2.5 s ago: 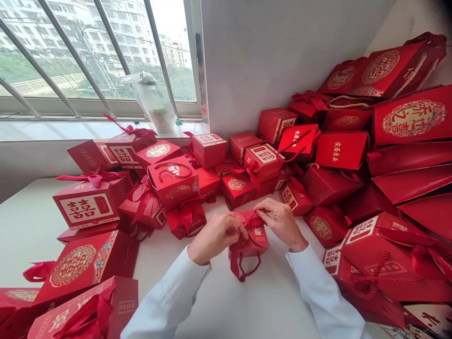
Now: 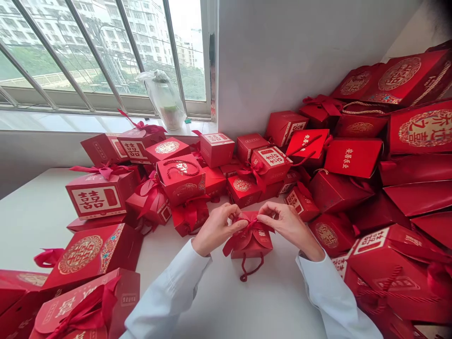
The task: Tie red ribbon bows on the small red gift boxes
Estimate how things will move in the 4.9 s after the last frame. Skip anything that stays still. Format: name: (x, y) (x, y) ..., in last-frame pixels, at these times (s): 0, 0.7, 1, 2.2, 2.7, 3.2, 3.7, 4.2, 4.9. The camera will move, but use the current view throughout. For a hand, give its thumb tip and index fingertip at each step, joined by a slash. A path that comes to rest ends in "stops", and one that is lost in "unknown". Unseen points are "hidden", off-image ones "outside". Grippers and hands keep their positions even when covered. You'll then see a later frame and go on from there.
left hand: (248, 221)/(241, 226) (249, 211)/(243, 220) (247, 208)/(241, 217) (251, 212)/(250, 211) (248, 206)/(242, 206) (257, 219)/(254, 221) (253, 223)/(251, 229) (256, 220)/(253, 225) (252, 216)/(252, 224)
right hand: (258, 216)/(260, 222) (254, 222)/(248, 229) (258, 218)/(249, 215) (260, 220)/(255, 218) (259, 223)/(260, 228) (260, 215)/(257, 219) (264, 217)/(261, 220) (261, 215)/(256, 209) (263, 234)/(267, 241)

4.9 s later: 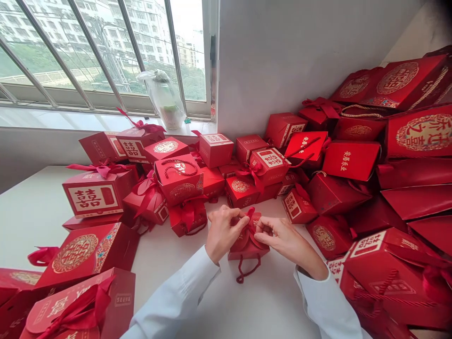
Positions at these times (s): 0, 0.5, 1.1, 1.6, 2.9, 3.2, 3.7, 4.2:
left hand: (249, 217)/(249, 225) (245, 212)/(246, 216) (245, 208)/(245, 214) (251, 223)/(247, 225) (249, 217)/(251, 223) (250, 217)/(252, 222) (251, 219)/(253, 220) (246, 216)/(250, 213)
right hand: (260, 235)/(264, 242) (244, 233)/(235, 238) (265, 283)/(251, 285) (256, 215)/(254, 214) (257, 215)/(254, 215) (258, 214)/(254, 214) (253, 215)/(257, 200) (256, 217)/(253, 196)

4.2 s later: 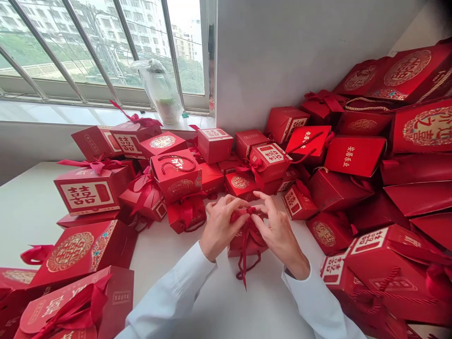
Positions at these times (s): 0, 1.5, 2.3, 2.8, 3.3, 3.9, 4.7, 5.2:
small red gift box with ribbon bow and cord handle: (248, 237) (248, 237) (248, 234) (248, 234) (248, 232) (249, 231) (234, 250) (233, 251)
left hand: (246, 213)/(250, 210) (245, 211)/(248, 219) (241, 206)/(241, 211) (240, 217)/(236, 223) (239, 214)/(234, 224) (241, 211)/(234, 222) (242, 216)/(230, 233) (241, 220)/(233, 232)
right hand: (256, 214)/(253, 192) (253, 212)/(255, 196) (258, 206)/(260, 195) (259, 207)/(260, 189) (264, 220)/(269, 187) (255, 216)/(260, 189) (245, 223)/(243, 215) (246, 227)/(245, 216)

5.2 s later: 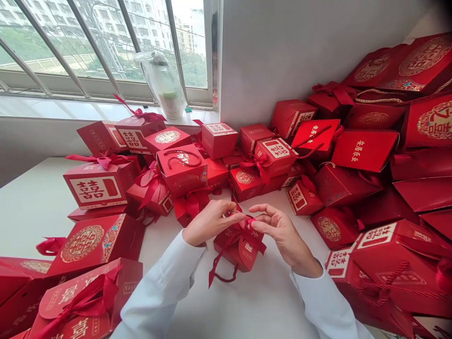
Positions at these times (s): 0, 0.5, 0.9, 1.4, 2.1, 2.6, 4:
left hand: (248, 214)/(239, 226) (241, 215)/(228, 225) (244, 215)/(235, 223) (250, 227)/(243, 231) (247, 228)/(242, 231) (242, 215)/(237, 229) (235, 205)/(236, 204)
right hand: (253, 221)/(251, 211) (260, 227)/(275, 206) (266, 228)/(272, 210) (256, 221)/(268, 208) (260, 221)/(269, 210) (265, 217)/(264, 210) (241, 227)/(243, 230)

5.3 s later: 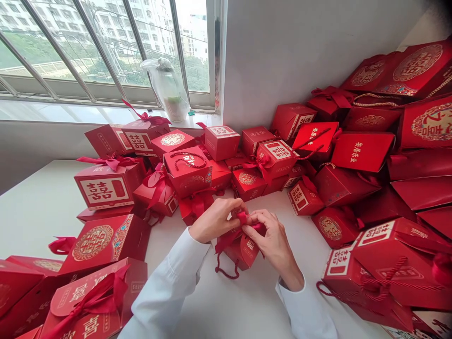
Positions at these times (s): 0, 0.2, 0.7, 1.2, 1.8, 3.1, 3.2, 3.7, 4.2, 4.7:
left hand: (238, 218)/(248, 219) (240, 213)/(244, 219) (231, 210)/(238, 215) (230, 211)/(237, 212) (231, 210)/(237, 215) (242, 225)/(223, 232) (239, 221)/(224, 233) (236, 220)/(220, 225) (220, 224)/(212, 229) (241, 219)/(238, 227)
right hand: (246, 225)/(245, 227) (246, 225)/(246, 228) (244, 224)/(247, 230) (265, 215)/(261, 214) (260, 221)/(261, 222) (259, 225)/(253, 225) (254, 226)/(249, 226) (250, 229)/(244, 232) (249, 229)/(243, 233) (263, 224)/(259, 222)

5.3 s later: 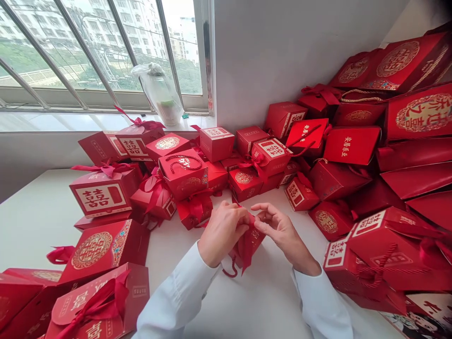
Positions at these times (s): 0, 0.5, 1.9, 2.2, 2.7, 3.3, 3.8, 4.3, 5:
left hand: (243, 225)/(248, 232) (242, 225)/(246, 231) (230, 216)/(231, 215) (232, 227)/(225, 228) (233, 220)/(230, 223) (246, 225)/(243, 232) (242, 228)/(245, 232) (238, 206)/(236, 209) (240, 207)/(234, 203)
right hand: (256, 221)/(252, 211) (255, 224)/(253, 214) (260, 220)/(258, 213) (260, 220)/(258, 210) (259, 220)/(257, 211) (258, 222)/(256, 210) (257, 221)/(256, 210) (269, 208)/(266, 207) (271, 214)/(263, 214)

